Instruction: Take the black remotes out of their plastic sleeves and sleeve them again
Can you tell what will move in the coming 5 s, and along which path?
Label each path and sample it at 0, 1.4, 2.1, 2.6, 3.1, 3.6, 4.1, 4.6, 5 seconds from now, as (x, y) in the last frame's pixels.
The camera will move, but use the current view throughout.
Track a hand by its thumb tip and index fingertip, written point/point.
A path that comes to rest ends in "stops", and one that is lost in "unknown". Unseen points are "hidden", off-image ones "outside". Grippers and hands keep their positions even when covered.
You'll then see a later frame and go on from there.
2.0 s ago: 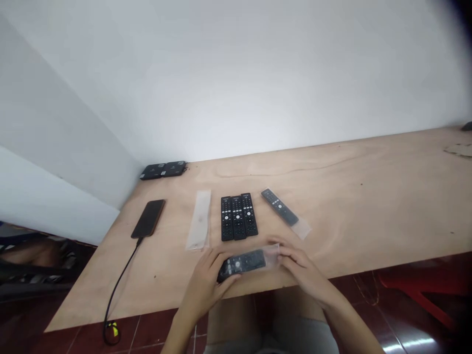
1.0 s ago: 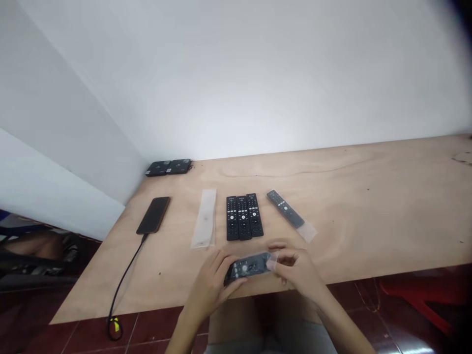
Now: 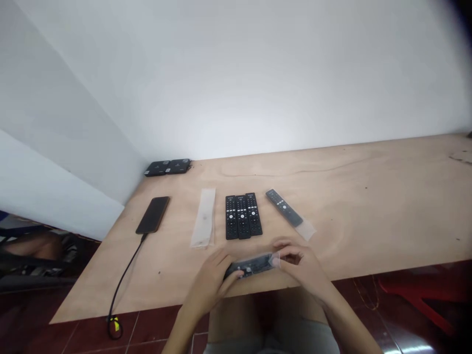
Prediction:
black remote control: (249, 266) (292, 255) (312, 240) (276, 220) (265, 209) stops
clear plastic sleeve: (253, 265) (261, 260) (260, 267) (261, 277) (258, 270) (253, 271) (255, 264) (220, 239) (199, 218)
left hand: (241, 271)/(239, 270) (235, 262)/(234, 269) (234, 272)/(231, 275) (231, 271)/(233, 268) (229, 265)/(230, 260) (226, 268)/(220, 252) (225, 250)/(221, 247) (214, 228)/(214, 222) (198, 208)/(194, 200)
right hand: (273, 259)/(275, 261) (316, 246)/(313, 248) (332, 246)/(334, 245) (285, 231)/(282, 224) (267, 245)/(262, 248) (279, 273)/(269, 260) (266, 262)/(270, 275) (251, 257)/(254, 261) (250, 263)/(256, 269)

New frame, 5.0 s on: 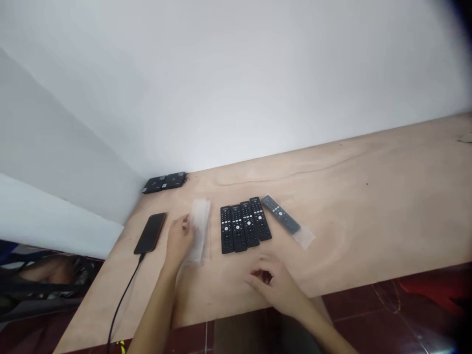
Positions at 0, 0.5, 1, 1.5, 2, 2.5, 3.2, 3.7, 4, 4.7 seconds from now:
black remote control: (281, 214) (281, 214) (281, 214) (281, 214) (280, 222) (292, 233) (275, 284) (238, 278) (238, 280) (245, 278)
clear plastic sleeve: (288, 221) (288, 221) (288, 221) (286, 219) (284, 228) (295, 238) (281, 284) (246, 273) (247, 277) (251, 276)
left hand: (194, 223)/(190, 215) (215, 217)/(212, 202) (209, 214)/(207, 200) (241, 253)/(245, 238) (245, 247)/(245, 237) (251, 257)/(254, 238) (267, 306)/(264, 269) (232, 286)/(234, 263) (232, 290)/(236, 268) (237, 287)/(241, 268)
right hand: (246, 279)/(253, 285) (247, 281)/(253, 288) (250, 274)/(258, 288) (288, 230)/(280, 220) (286, 239)/(279, 227) (297, 246)/(293, 232) (291, 295)/(277, 267) (287, 256)/(285, 255) (282, 269)/(281, 275) (273, 274)/(273, 267)

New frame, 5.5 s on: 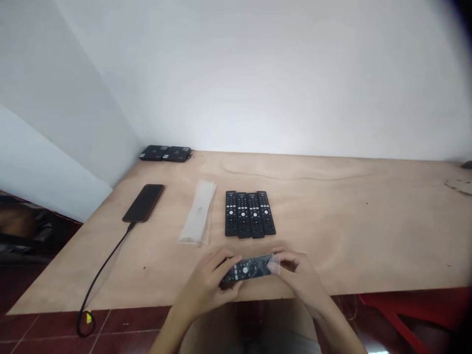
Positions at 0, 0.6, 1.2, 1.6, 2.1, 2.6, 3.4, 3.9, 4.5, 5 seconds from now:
black remote control: (247, 269) (312, 259) (298, 226) (277, 211) stops
clear plastic sleeve: (251, 268) (259, 265) (260, 267) (260, 267) (254, 269) (253, 267) (258, 272) (258, 260) (194, 226) (196, 214)
left hand: (235, 277)/(244, 259) (236, 279)/(246, 254) (240, 279)/(241, 274) (236, 271)/(245, 270) (235, 272)/(243, 262) (228, 259)/(228, 264) (220, 252)/(218, 246) (232, 259)/(223, 242) (190, 211)/(188, 209) (193, 199)/(189, 193)
right hand: (269, 264)/(269, 268) (337, 255)/(335, 251) (306, 236)/(306, 231) (285, 222)/(283, 217) (262, 257)/(257, 259) (279, 258)/(273, 258) (287, 258)/(280, 252) (262, 257)/(257, 262) (263, 254)/(258, 260) (263, 253)/(257, 259)

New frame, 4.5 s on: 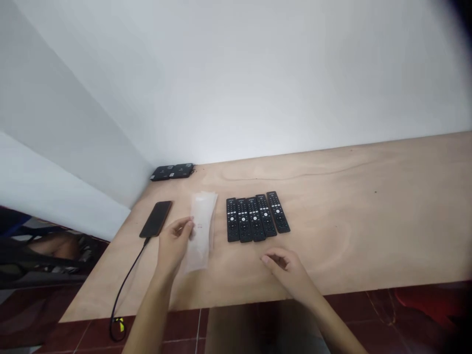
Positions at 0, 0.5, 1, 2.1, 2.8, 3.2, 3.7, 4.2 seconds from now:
black remote control: (232, 219) (232, 219) (232, 219) (232, 219) (237, 251) (253, 262) (258, 261) (258, 262)
clear plastic sleeve: (199, 235) (201, 224) (205, 226) (203, 221) stops
left hand: (193, 222)/(193, 220) (197, 210)/(193, 206) (220, 217)/(213, 201) (228, 236)/(236, 224) (242, 278)/(253, 263) (234, 269)/(238, 256) (233, 274)/(236, 266) (248, 262)/(245, 257)
right hand: (263, 256)/(261, 263) (263, 255)/(260, 262) (263, 256)/(260, 265) (263, 256)/(261, 266) (256, 281)/(254, 274) (278, 272)/(276, 271) (286, 264)/(283, 261) (272, 268)/(265, 248)

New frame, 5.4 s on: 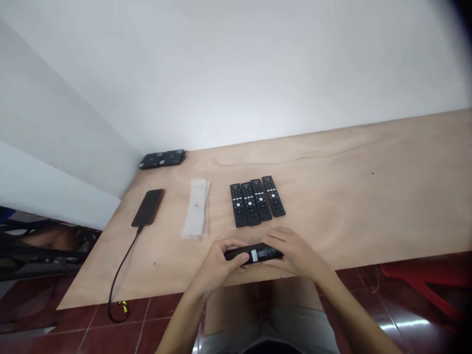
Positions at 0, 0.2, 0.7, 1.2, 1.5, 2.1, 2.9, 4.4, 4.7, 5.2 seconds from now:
black remote control: (254, 254) (254, 252) (254, 252) (252, 252) (252, 251) (252, 251) (256, 252) (267, 244) (283, 238) (288, 250)
clear plastic sleeve: (195, 208) (195, 208) (195, 208) (195, 208) (195, 208) (195, 208) (195, 208) (197, 210) (225, 230) (230, 234)
left hand: (251, 255)/(248, 247) (249, 253)/(248, 244) (239, 261)/(243, 244) (222, 265)/(222, 246) (223, 267)/(221, 248) (235, 261)/(239, 244) (249, 262)/(255, 244) (197, 238)/(202, 236) (241, 256)/(246, 257) (253, 250)/(253, 249)
right hand: (262, 263)/(261, 249) (263, 261)/(261, 246) (263, 261)/(261, 244) (264, 261)/(261, 243) (265, 261)/(261, 241) (263, 262)/(260, 244) (263, 264)/(258, 244) (274, 253)/(268, 234) (289, 247)/(281, 229) (297, 259)/(287, 239)

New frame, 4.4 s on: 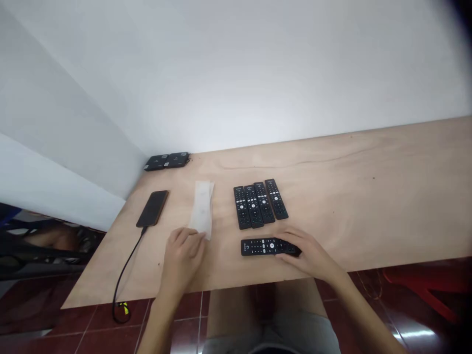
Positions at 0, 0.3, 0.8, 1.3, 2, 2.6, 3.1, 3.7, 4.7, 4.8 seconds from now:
black remote control: (271, 247) (287, 240) (292, 253) (291, 248) (288, 247) (287, 249) (286, 250) (281, 254) (257, 257) (250, 257)
clear plastic sleeve: (201, 211) (230, 232) (235, 236) (231, 238) (230, 238) (228, 238) (226, 241) (223, 258) (229, 261) (241, 259)
left hand: (202, 240)/(207, 237) (246, 258)/(250, 259) (257, 252)/(257, 251) (260, 251)/(260, 249) (256, 259)/(263, 246) (254, 262)/(260, 241) (257, 261)/(262, 259) (262, 269)/(263, 250) (257, 263)/(263, 245) (262, 263)/(268, 244)
right hand: (278, 255)/(272, 236) (293, 249)/(285, 231) (301, 262)/(291, 241) (299, 255)/(290, 238) (296, 257)/(290, 240) (295, 255)/(288, 239) (295, 257)/(288, 243) (292, 262)/(284, 245) (293, 253)/(282, 238) (287, 253)/(276, 238)

